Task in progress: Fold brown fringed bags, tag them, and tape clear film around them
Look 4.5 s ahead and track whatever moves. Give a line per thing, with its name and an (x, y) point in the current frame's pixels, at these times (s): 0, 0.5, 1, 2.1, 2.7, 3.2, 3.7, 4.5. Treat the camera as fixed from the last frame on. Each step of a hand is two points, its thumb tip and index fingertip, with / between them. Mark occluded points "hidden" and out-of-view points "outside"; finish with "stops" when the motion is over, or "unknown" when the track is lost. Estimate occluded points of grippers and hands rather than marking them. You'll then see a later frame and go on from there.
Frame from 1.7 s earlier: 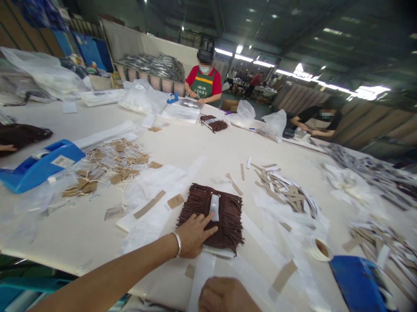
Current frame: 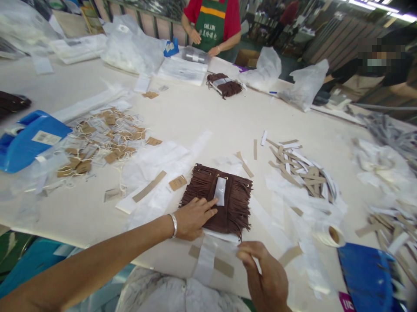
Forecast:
clear film wrapping band: (214, 245) (212, 244) (211, 243) (219, 203) (220, 203) (220, 202) (222, 198) (219, 203)
left hand: (203, 233)/(218, 211) (204, 234)/(219, 212) (203, 231)/(219, 211) (220, 213)/(223, 195) (221, 212)/(225, 194) (219, 210)/(225, 193) (216, 208)/(224, 194) (214, 200)/(222, 192)

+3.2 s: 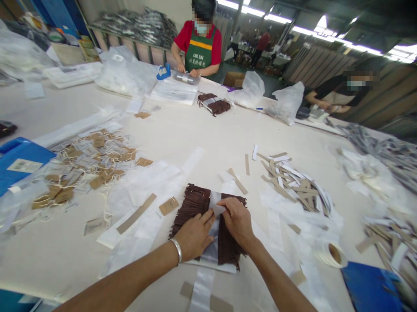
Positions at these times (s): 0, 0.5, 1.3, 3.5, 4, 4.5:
piece of clear tape: hidden hidden hidden hidden outside (326, 308)
left hand: (213, 237)/(218, 217) (209, 234)/(217, 217) (207, 225)/(215, 216) unknown
right hand: (226, 208)/(219, 206) (224, 212)/(216, 207) (217, 225)/(213, 221) outside outside (317, 311)/(310, 297)

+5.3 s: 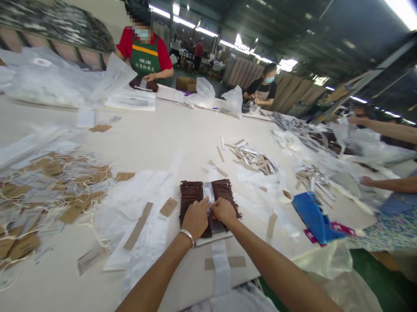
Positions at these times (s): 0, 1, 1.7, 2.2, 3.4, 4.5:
brown fringed bag: (208, 206) (212, 209) (220, 207) (214, 208) (216, 213) (217, 200)
clear film wrapping band: (210, 206) (214, 210) (221, 208) (216, 209) (215, 213) (217, 200)
left hand: (205, 212)/(212, 203) (206, 215)/(212, 210) (211, 216)/(214, 204) (205, 223)/(207, 207) (189, 211)/(185, 206) (185, 199)/(194, 195)
right hand: (213, 209)/(213, 209) (223, 214)/(224, 210) (245, 198)/(246, 187) (234, 209)/(236, 196) unknown

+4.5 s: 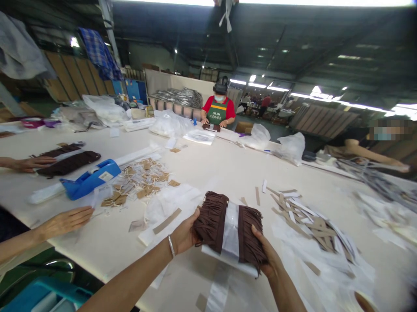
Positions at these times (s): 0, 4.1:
brown fringed bag: (231, 231) (206, 154)
clear film wrapping band: (231, 231) (206, 150)
left hand: (202, 212)/(211, 214) (217, 296)/(220, 266)
right hand: (251, 228)/(244, 226) (244, 296)/(246, 273)

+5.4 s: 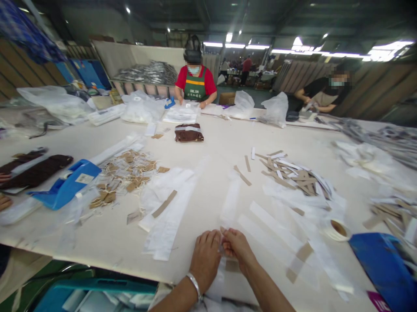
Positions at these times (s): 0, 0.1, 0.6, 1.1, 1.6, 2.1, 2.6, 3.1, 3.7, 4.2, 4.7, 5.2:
bunch of translucent film strips: (225, 234) (226, 235) (221, 225) (220, 218) (215, 228) (203, 209) (204, 214) (176, 210) (168, 202) (162, 195) (163, 193) (159, 194)
long white film strip: (175, 215) (175, 215) (175, 215) (175, 215) (175, 215) (175, 215) (175, 215) (175, 215) (175, 215) (192, 184) (194, 182) (190, 179)
left hand: (218, 253)/(221, 234) (218, 253)/(222, 235) (219, 246)/(224, 229) (217, 212)/(217, 221) (223, 209)/(224, 211) (205, 190)/(207, 191) (200, 191)/(207, 192) (178, 191)/(180, 192) (174, 195)/(180, 200) (175, 194)/(180, 199) (175, 194)/(181, 199) (171, 190)/(177, 195)
right hand: (222, 228)/(224, 231) (223, 228)/(227, 231) (222, 220)/(228, 218) (224, 219)/(225, 220) (225, 229)/(222, 222) (232, 196)/(229, 195) (215, 192)/(217, 184) (204, 179)/(201, 174) (194, 173)/(189, 166) (203, 161)/(205, 157) (202, 162)/(207, 157) (200, 156)/(203, 156)

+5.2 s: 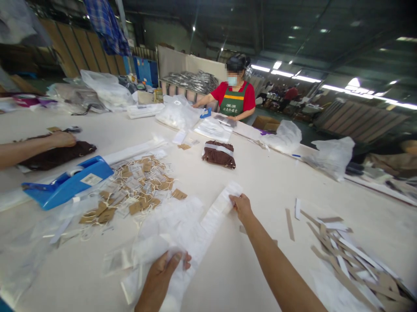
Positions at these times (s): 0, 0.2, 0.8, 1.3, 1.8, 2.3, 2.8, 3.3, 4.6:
bunch of translucent film strips: (163, 250) (163, 256) (217, 229) (224, 227) (225, 238) (231, 263) (230, 277) outside outside
long white film strip: (208, 225) (210, 230) (239, 210) hidden hidden hidden hidden hidden hidden
brown cardboard strip: (171, 275) (171, 275) (171, 275) (171, 275) (171, 275) (171, 275) (171, 275) (171, 275) (152, 276)
left hand: (182, 252)/(187, 256) (184, 237)/(188, 236) (235, 211)/(237, 211) (241, 215)/(243, 213) (241, 214)/(240, 210) (239, 213)/(239, 211) (237, 218)/(233, 214) (220, 268)/(224, 292) (40, 284)/(69, 274)
right hand: (229, 195)/(233, 194) (235, 197)/(239, 195) (241, 205)/(240, 197) (239, 199)/(239, 192) (227, 233)/(231, 222) (229, 247)/(222, 243) (230, 260)/(225, 247) (237, 299)/(230, 288) (169, 296)/(157, 283)

